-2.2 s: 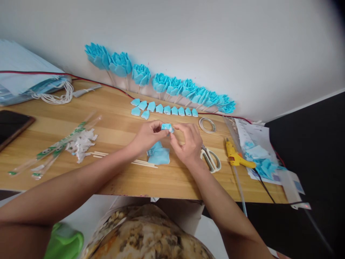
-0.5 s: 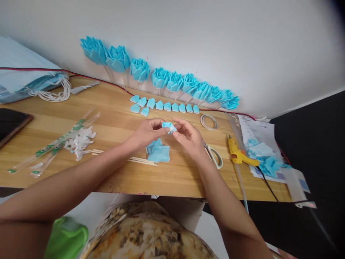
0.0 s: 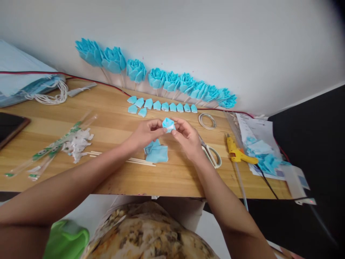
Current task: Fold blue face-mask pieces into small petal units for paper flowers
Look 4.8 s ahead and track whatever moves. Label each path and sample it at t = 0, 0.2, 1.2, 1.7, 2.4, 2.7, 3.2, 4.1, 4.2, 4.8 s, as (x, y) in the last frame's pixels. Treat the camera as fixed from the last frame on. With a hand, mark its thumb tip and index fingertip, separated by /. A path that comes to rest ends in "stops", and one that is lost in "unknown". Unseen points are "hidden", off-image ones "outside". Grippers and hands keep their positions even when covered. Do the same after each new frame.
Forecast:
small folded blue mask petal: (169, 125) (168, 125) (170, 134) (171, 134) (172, 130) (172, 130) (171, 131) (172, 129) (171, 129) (172, 136)
left hand: (169, 130)/(161, 134) (168, 130)/(161, 133) (170, 138)/(163, 141) (170, 136)/(165, 138) (170, 134)/(165, 136) (171, 133)/(166, 136) (170, 133)/(165, 136) (170, 132)/(165, 135) (170, 131)/(165, 135) (172, 137)/(169, 141)
right hand: (171, 131)/(170, 119) (172, 131)/(170, 118) (170, 130)/(170, 132) (175, 126)/(172, 130) (198, 133)/(196, 129) (197, 134)/(195, 130) (198, 131)/(195, 132) (195, 113)/(183, 112) (180, 116)/(173, 111) (171, 125)/(171, 118)

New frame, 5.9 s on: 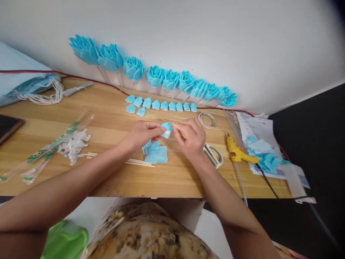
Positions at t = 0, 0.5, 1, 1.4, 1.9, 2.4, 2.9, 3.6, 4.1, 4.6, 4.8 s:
left hand: (168, 130)/(161, 138) (167, 128)/(162, 134) (167, 127)/(162, 132) (168, 128)/(162, 133) (168, 131)/(162, 135) (169, 129)/(165, 131) (166, 125)/(159, 132) (167, 127)/(160, 132) (167, 135)/(160, 138) (169, 135)/(161, 140) (168, 134)/(164, 137)
right hand: (176, 126)/(171, 127) (173, 127)/(168, 127) (172, 134)/(164, 129) (171, 127)/(170, 114) (168, 129)/(167, 118) (173, 123)/(172, 115) (166, 131)/(167, 116) (169, 126)/(165, 119) (171, 125)/(170, 128) (168, 128)/(168, 130) (171, 124)/(170, 129)

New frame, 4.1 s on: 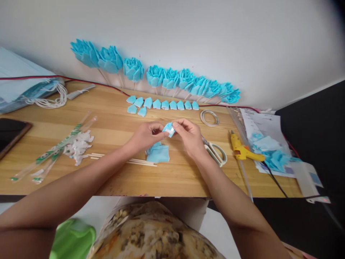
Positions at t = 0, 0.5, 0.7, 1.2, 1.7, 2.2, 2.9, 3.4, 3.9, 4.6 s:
small folded blue mask petal: (169, 129) (170, 131) (170, 130) (169, 131) (167, 132) (168, 133) (174, 125) (172, 126) (167, 129) (161, 135)
left hand: (168, 134)/(162, 138) (170, 135)/(162, 139) (169, 133)/(166, 137) (167, 126)/(163, 131) (166, 125)/(160, 130) (165, 125)/(159, 132) (112, 80)/(107, 110) (79, 145)/(81, 131) (161, 137)/(162, 134) (162, 138)/(153, 145)
right hand: (172, 124)/(171, 127) (169, 127)/(169, 130) (172, 123)/(171, 128) (170, 125)/(170, 129) (169, 126)/(168, 127) (165, 132)/(166, 133) (173, 122)/(173, 121) (173, 123)/(172, 116) (167, 126)/(165, 115) (169, 128)/(163, 118)

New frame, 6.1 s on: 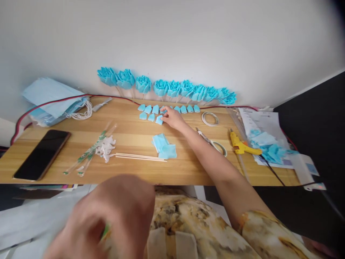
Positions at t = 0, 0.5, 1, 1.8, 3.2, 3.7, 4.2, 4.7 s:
square blue mask piece: (168, 152) (168, 152) (168, 152) (168, 152) (169, 129) (171, 129) (171, 133) (173, 128)
right hand: (162, 119)/(160, 112) (195, 102)/(190, 97) (218, 122)/(214, 118) (174, 144)/(174, 146) (171, 126)/(171, 128) (173, 127)/(174, 129) (173, 127)/(174, 131) (179, 121)/(176, 127)

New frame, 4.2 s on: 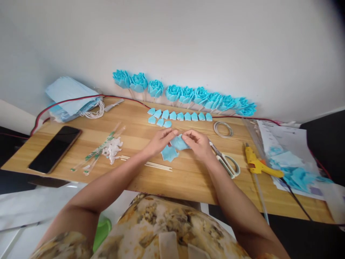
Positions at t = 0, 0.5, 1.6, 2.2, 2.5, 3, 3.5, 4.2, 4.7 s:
left hand: (182, 133)/(176, 140) (182, 137)/(174, 139) (178, 136)/(177, 136) (179, 132)/(179, 132) (177, 132)/(177, 128) (181, 137)/(175, 137) (180, 133)/(176, 137) (178, 135)/(177, 136) (175, 136)/(175, 139)
right hand: (182, 136)/(182, 140) (189, 130)/(185, 135) (181, 138)/(179, 140) (182, 137)/(181, 139) (182, 138)/(180, 139) (181, 137)/(180, 140) (182, 136)/(181, 139) (180, 137)/(179, 140) (180, 139)/(179, 142)

